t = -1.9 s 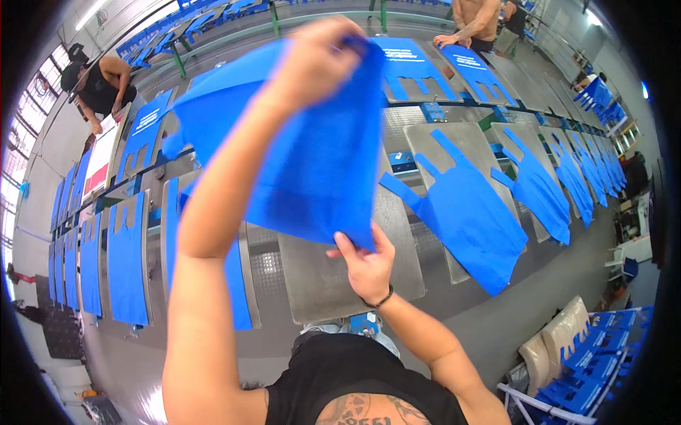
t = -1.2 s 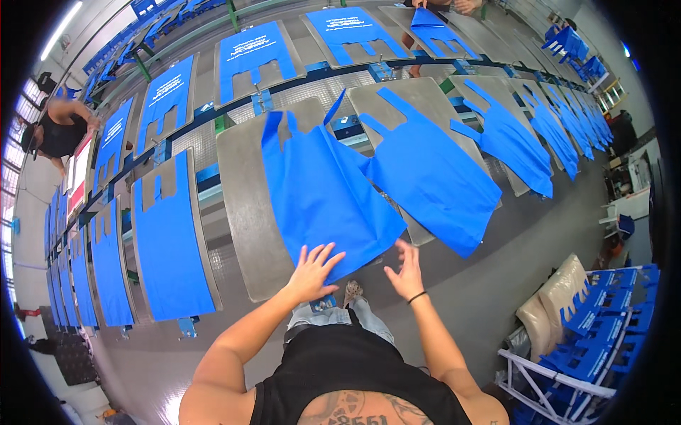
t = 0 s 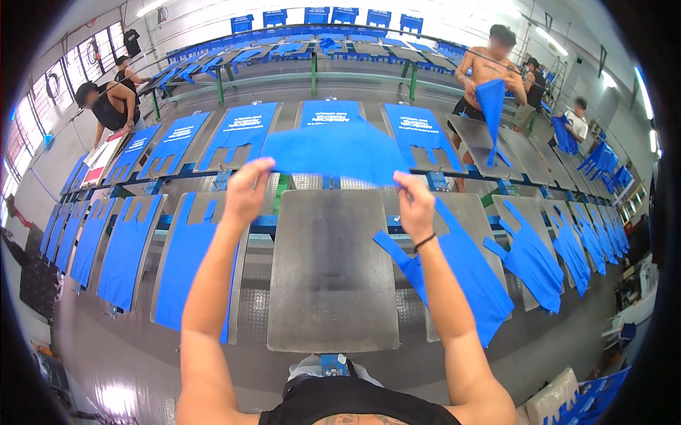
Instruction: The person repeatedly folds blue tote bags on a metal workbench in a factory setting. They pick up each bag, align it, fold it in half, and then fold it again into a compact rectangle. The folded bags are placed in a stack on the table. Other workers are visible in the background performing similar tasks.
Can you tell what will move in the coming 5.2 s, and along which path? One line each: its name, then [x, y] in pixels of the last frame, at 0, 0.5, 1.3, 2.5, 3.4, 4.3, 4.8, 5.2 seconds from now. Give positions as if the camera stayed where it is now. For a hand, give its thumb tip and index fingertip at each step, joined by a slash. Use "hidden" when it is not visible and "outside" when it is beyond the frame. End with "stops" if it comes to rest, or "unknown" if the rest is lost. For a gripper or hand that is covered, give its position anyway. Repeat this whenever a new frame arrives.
blue tote bag: [332, 152] [333, 234] [333, 270] [332, 291] [333, 284] stops
blue tote bag: [468, 274] [468, 274] [468, 274] [468, 274] [468, 274] [456, 286] [448, 287] [455, 286]
left hand: [267, 172]/[272, 163] [284, 284]/[285, 279] [282, 324]/[283, 321] [273, 348]/[282, 341] [317, 317]/[306, 296] [414, 341]/[427, 322] [454, 357]/[473, 344] [467, 345]/[474, 337]
right hand: [401, 186]/[398, 176] [379, 285]/[376, 282] [384, 323]/[381, 320] [386, 344]/[381, 340] [354, 342]/[370, 318] [483, 346]/[486, 340] [494, 275]/[494, 267] [502, 284]/[509, 258]

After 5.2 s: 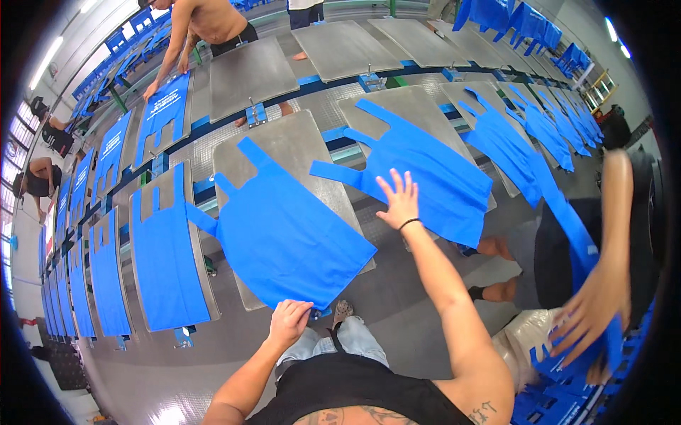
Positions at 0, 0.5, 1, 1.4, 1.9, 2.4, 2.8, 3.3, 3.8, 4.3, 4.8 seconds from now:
blue tote bag: [289, 236] [285, 240] [266, 209] [215, 80] [270, 163] [284, 210] [287, 218] [291, 222] [291, 227] [293, 222] [328, 204]
blue tote bag: [428, 175] [428, 175] [428, 175] [428, 175] [428, 175] [428, 175] [428, 175] [428, 175] [428, 175] [428, 175] [447, 186]
left hand: [308, 313]/[311, 305] [297, 309]/[297, 305] [204, 206]/[203, 203] [117, 107]/[115, 95] [236, 231]/[236, 225] [255, 287]/[255, 280] [258, 292]/[258, 286] [260, 298]/[261, 292] [257, 306]/[262, 294] [262, 319]/[264, 302] [451, 254]/[470, 234]
right hand: [383, 213]/[380, 178] [412, 211]/[422, 189] [336, 169]/[324, 165] [297, 28]/[285, 12] [340, 200]/[331, 190] [358, 249]/[354, 245] [362, 257]/[358, 255] [368, 264]/[361, 259] [368, 266]/[361, 262] [376, 283]/[365, 275] [499, 202]/[497, 181]

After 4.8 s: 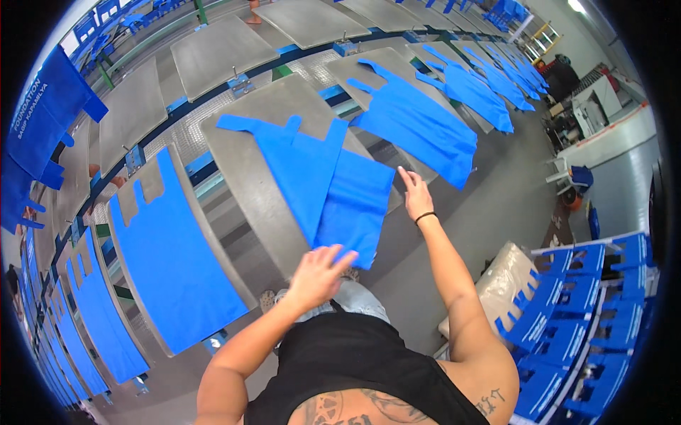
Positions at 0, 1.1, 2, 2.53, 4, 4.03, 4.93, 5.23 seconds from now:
blue tote bag: [330, 191] [239, 8] [285, 155] [302, 175] [319, 170] stops
blue tote bag: [420, 127] [420, 127] [420, 127] [420, 127] [420, 127] [420, 127] [392, 9] [415, 15]
left hand: [337, 278]/[353, 254] [147, 55]/[152, 41] [272, 240]/[271, 234] [285, 266]/[285, 260] [319, 266]/[317, 255] [343, 248]/[341, 237] outside [389, 15]/[398, 4]
right hand: [405, 192]/[398, 169] outside [363, 181]/[359, 178] [380, 201]/[375, 200] [444, 169]/[436, 165] [454, 161]/[447, 153] outside [466, 30]/[467, 26]

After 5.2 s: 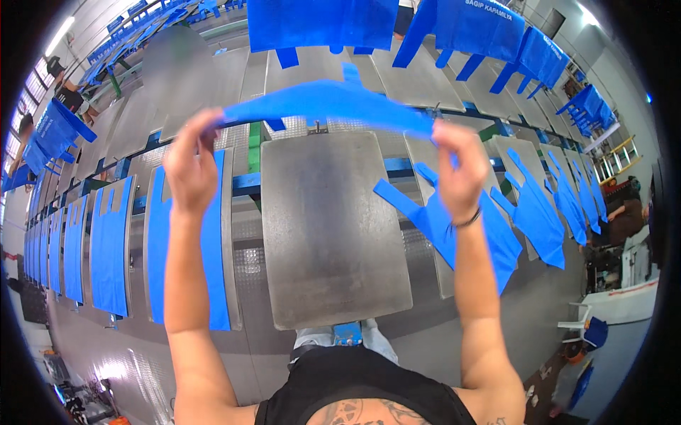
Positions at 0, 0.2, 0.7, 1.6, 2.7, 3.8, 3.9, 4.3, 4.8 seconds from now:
blue tote bag: [330, 104] [324, 154] [331, 216] [333, 242] [335, 251] [358, 248] stops
blue tote bag: [479, 239] [479, 239] [479, 239] [479, 239] [479, 239] [479, 239] [472, 241] [490, 242] [481, 98]
left hand: [209, 133]/[220, 111] [249, 204]/[258, 189] [277, 286]/[281, 280] [278, 313]/[282, 308] [277, 321]/[283, 313] [346, 310]/[346, 302] [429, 299]/[436, 284] [484, 305]/[490, 297] [498, 50]/[497, 45]
right hand: [437, 140]/[435, 133] [396, 209]/[393, 205] [391, 276]/[386, 273] [392, 300]/[387, 296] [395, 305]/[390, 301] [519, 263]/[518, 247] [518, 259]/[517, 241] [525, 248]/[522, 244] [558, 96]/[555, 91]

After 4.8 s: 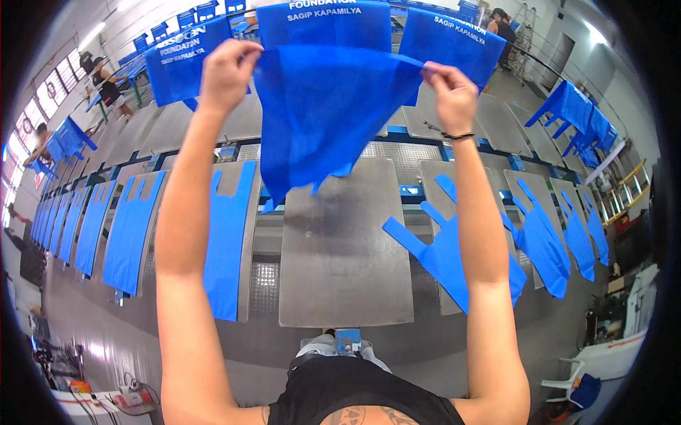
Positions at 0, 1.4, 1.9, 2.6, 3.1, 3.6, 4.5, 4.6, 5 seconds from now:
blue tote bag: [325, 112] [345, 245] [343, 252] [343, 254] [344, 260] [344, 260] [207, 250] stops
blue tote bag: [453, 260] [453, 260] [453, 260] [453, 260] [453, 260] [453, 260] [481, 260] [486, 256] [494, 129]
left hand: [257, 58]/[259, 52] [296, 309]/[300, 305] [292, 320]/[298, 313] [286, 323]/[295, 315] [286, 330]/[297, 322] [303, 341]/[296, 319] [497, 307]/[506, 300] [491, 278]/[494, 274] [505, 85]/[506, 80]
right hand: [432, 77]/[426, 70] [401, 305]/[400, 303] [400, 314]/[398, 310] [401, 320]/[395, 315] [403, 326]/[397, 319] [403, 338]/[397, 327] [527, 281]/[527, 277] [531, 272]/[530, 270] [562, 139]/[564, 138]

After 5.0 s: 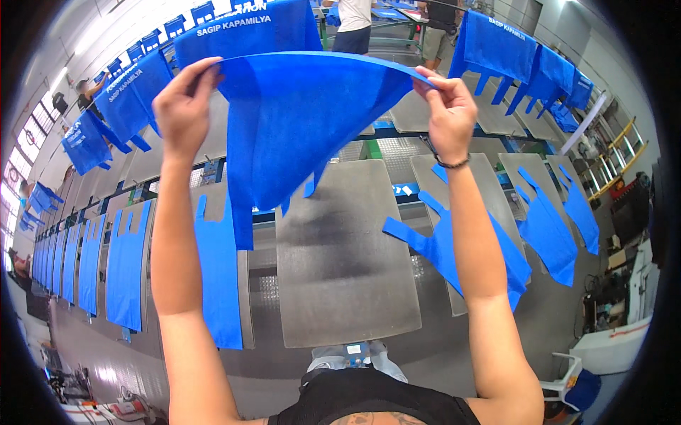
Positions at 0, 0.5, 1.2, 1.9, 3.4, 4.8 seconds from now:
blue tote bag: [303, 117] [349, 204] [340, 257] [326, 165] [340, 263] [343, 270]
left hand: [210, 77]/[217, 66] [284, 259]/[286, 251] [293, 322]/[293, 318] [234, 220]/[236, 208] [295, 330]/[295, 326] [290, 341]/[300, 333]
right hand: [421, 89]/[423, 85] [406, 258]/[407, 254] [401, 310]/[400, 308] [425, 200]/[425, 194] [402, 317]/[400, 315] [408, 324]/[402, 319]

